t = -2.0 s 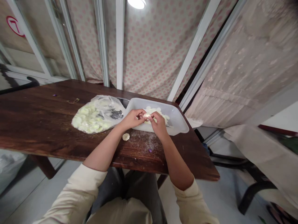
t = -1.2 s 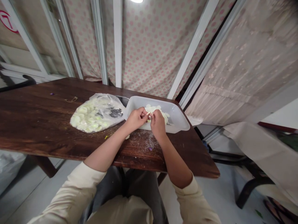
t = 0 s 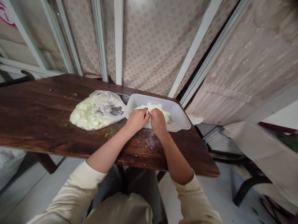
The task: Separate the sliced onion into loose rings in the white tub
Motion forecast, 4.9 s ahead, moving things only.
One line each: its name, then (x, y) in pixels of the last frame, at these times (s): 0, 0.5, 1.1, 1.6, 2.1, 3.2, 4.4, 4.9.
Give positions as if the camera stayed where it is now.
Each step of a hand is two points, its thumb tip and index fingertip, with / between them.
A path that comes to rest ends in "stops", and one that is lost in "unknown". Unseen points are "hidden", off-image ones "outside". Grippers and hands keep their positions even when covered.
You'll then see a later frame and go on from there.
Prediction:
clump of white onion slices: (149, 112) (152, 112) (150, 113) (153, 105) (150, 104) (149, 108) stops
left hand: (148, 113)/(147, 115) (151, 113)/(149, 117) (151, 113)/(148, 118) (155, 105)/(152, 111) (152, 105)/(150, 110) (154, 108)/(152, 111) (153, 107)/(152, 111) (152, 106)/(151, 110)
right hand: (150, 113)/(150, 118) (154, 112)/(153, 117) (153, 112)/(152, 116) (155, 104)/(155, 110) (153, 104)/(153, 108) (152, 106)/(153, 109) (152, 106)/(153, 109) (152, 106)/(152, 111)

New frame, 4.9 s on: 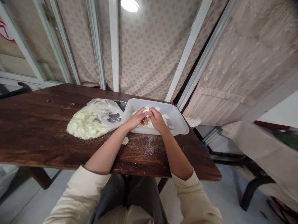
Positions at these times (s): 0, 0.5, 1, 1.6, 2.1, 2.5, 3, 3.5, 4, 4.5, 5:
right hand: (149, 111)/(149, 116) (154, 109)/(155, 113) (150, 111)/(151, 115) (153, 109)/(153, 112) (151, 111)/(151, 115) (154, 109)/(155, 111) (150, 111)/(151, 115) (153, 110)/(154, 113) (149, 111)/(150, 116) stops

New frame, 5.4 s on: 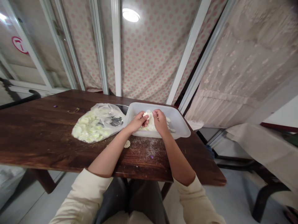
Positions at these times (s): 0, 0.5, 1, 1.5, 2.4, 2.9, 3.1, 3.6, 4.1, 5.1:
clump of white onion slices: (146, 116) (148, 116) (147, 117) (148, 116) (145, 118) (143, 119) (143, 118) (139, 115) (142, 117) (146, 117)
left hand: (150, 115)/(147, 118) (151, 117)/(149, 120) (150, 116)/(148, 119) (151, 116)/(148, 119) (149, 119)/(148, 118) (152, 117)/(147, 121) (151, 117)/(145, 120) (146, 113)/(143, 116) (151, 118)/(150, 112) (150, 115)/(149, 116)
right hand: (153, 113)/(153, 115) (153, 114)/(153, 118) (151, 114)/(150, 117) (151, 115)/(150, 118) (152, 114)/(155, 120) (153, 113)/(157, 120) (156, 112)/(159, 119) (158, 112)/(162, 114) (155, 112)/(158, 113) (150, 115)/(150, 120)

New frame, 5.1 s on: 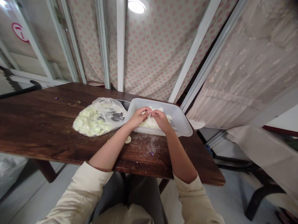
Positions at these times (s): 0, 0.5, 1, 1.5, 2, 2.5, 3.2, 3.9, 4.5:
left hand: (153, 111)/(152, 113) (148, 107)/(149, 105) (151, 109)/(153, 105) (153, 112)/(151, 115) (153, 112)/(150, 116) (154, 113)/(150, 116) (152, 113)/(148, 116) (154, 113)/(151, 116) (154, 114)/(151, 117)
right hand: (152, 112)/(152, 116) (160, 109)/(158, 112) (151, 113)/(150, 115) (153, 111)/(153, 115) stops

